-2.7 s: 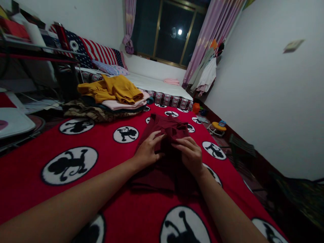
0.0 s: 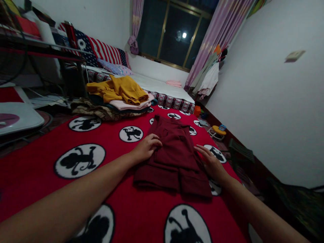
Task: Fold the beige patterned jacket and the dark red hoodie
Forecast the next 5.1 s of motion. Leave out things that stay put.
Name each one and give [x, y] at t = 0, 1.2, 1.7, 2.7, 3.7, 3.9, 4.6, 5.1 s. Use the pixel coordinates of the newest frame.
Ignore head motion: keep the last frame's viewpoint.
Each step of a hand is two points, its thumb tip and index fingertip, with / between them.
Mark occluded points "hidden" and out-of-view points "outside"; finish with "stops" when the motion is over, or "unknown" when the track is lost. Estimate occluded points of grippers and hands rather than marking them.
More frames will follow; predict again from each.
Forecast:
dark red hoodie: [173, 155] [176, 130] [173, 141] [170, 148] [180, 123] [171, 135] stops
left hand: [155, 147]/[162, 147] [157, 115]/[156, 117] [153, 141]/[155, 134] [165, 130]/[162, 125] unknown
right hand: [202, 159]/[194, 149] [203, 131]/[197, 135] [191, 152]/[190, 146] [184, 139]/[190, 137] [200, 135]/[202, 126] [193, 153]/[189, 145] [182, 149]/[183, 142] [186, 148]/[185, 147]

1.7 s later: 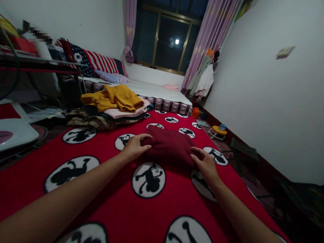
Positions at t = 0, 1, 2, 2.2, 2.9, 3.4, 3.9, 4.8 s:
dark red hoodie: [170, 146] [169, 153] [176, 127] [168, 140] [168, 140] [168, 140] [167, 140] [172, 141]
left hand: [150, 148]/[152, 141] [162, 135]/[160, 130] unknown
right hand: [190, 156]/[189, 150] [183, 143]/[189, 140] [198, 138]/[199, 128] [192, 157]/[188, 149] [181, 154]/[180, 146] [185, 153]/[183, 152] [184, 149]/[184, 150] [186, 133]/[183, 128]

